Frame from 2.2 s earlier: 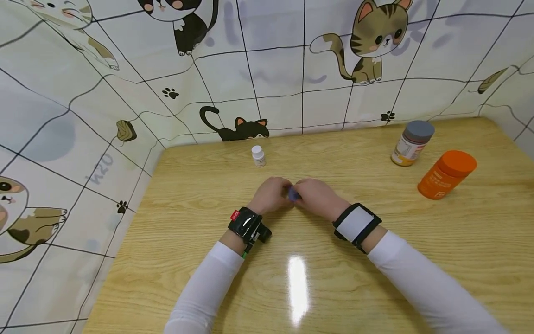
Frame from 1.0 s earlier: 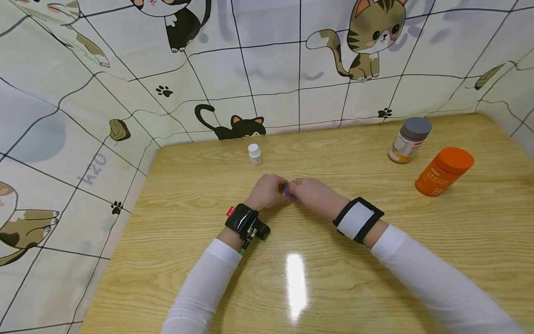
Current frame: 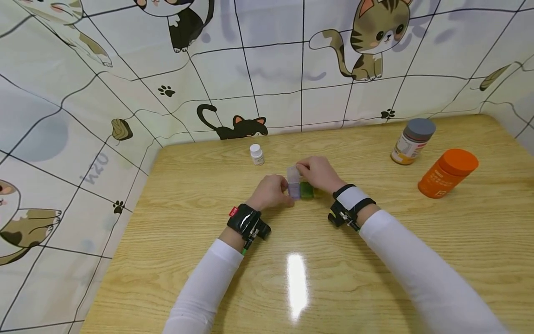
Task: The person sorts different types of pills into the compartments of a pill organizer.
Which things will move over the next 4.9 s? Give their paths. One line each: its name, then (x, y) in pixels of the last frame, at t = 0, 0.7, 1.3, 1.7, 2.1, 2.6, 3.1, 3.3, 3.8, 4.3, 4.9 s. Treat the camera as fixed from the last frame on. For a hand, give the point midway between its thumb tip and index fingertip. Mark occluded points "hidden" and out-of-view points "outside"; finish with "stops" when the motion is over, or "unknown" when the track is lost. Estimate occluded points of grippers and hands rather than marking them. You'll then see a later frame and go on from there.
small white pill bottle: (257, 156) (257, 157) (259, 158) (267, 159) (309, 203) (309, 211) stops
white bottle cap: (255, 148) (255, 149) (257, 150) (265, 153) (309, 197) (308, 206) stops
left hand: (294, 196) (257, 152) (262, 155) (274, 159) (314, 201) (314, 213) stops
right hand: (301, 167) (357, 154) (358, 155) (356, 158) (336, 177) (322, 202) (307, 210) (308, 210) (309, 207) (310, 204) (311, 211)

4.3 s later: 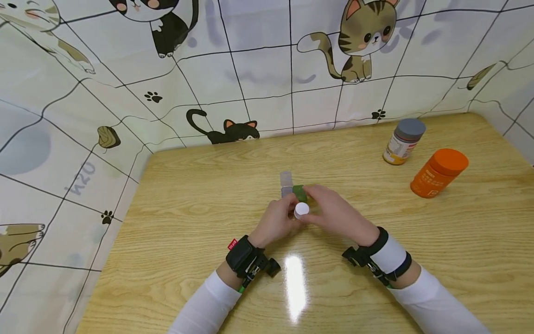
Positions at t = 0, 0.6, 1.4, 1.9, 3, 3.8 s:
white bottle cap: (302, 209) (301, 208) (308, 208) (339, 181) (372, 190) (364, 188)
right hand: (302, 208) (304, 215) (310, 208) (340, 181) (376, 194) (366, 191)

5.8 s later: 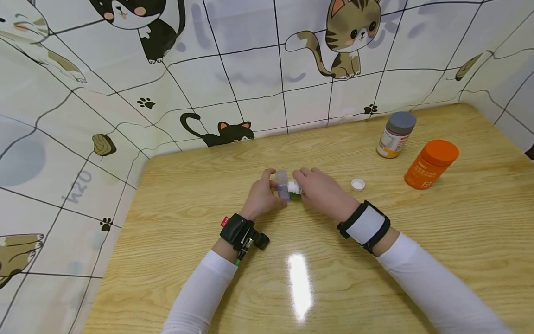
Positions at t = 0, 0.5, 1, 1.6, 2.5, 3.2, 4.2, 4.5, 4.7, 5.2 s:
small white pill bottle: (296, 187) hidden hidden (291, 184) (303, 212) stops
left hand: (285, 187) (285, 187) (285, 187) (285, 188) (285, 188) (276, 189) (307, 215) stops
right hand: (303, 186) (285, 185) (282, 188) (296, 183) (303, 215) (304, 217) (324, 202) (357, 177) (361, 182) (360, 184)

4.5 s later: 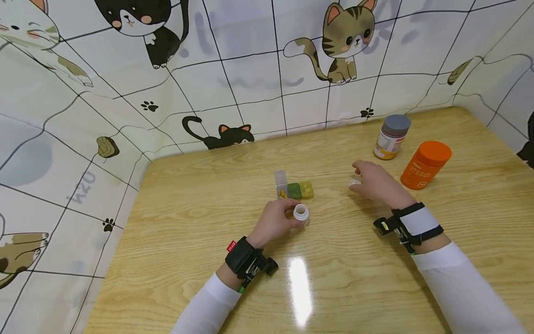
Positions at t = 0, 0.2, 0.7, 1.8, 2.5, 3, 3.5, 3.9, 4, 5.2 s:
white bottle cap: (354, 185) (355, 184) (355, 183) (304, 205) (301, 209) stops
right hand: (354, 177) (358, 183) (357, 185) (307, 209) (302, 213) (302, 212) (303, 212) (316, 205) (316, 209) (305, 223)

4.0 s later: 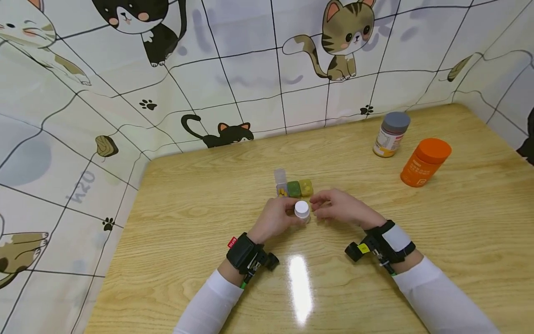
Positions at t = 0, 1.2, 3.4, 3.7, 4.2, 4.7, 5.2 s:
small white pill bottle: (302, 213) (302, 215) (439, 205) stops
white bottle cap: (301, 207) (302, 210) hidden (450, 197) stops
left hand: (310, 217) (308, 218) (281, 203) (280, 200) stops
right hand: (316, 207) (305, 222) (422, 190) (341, 182) (290, 174) (291, 190) (293, 195)

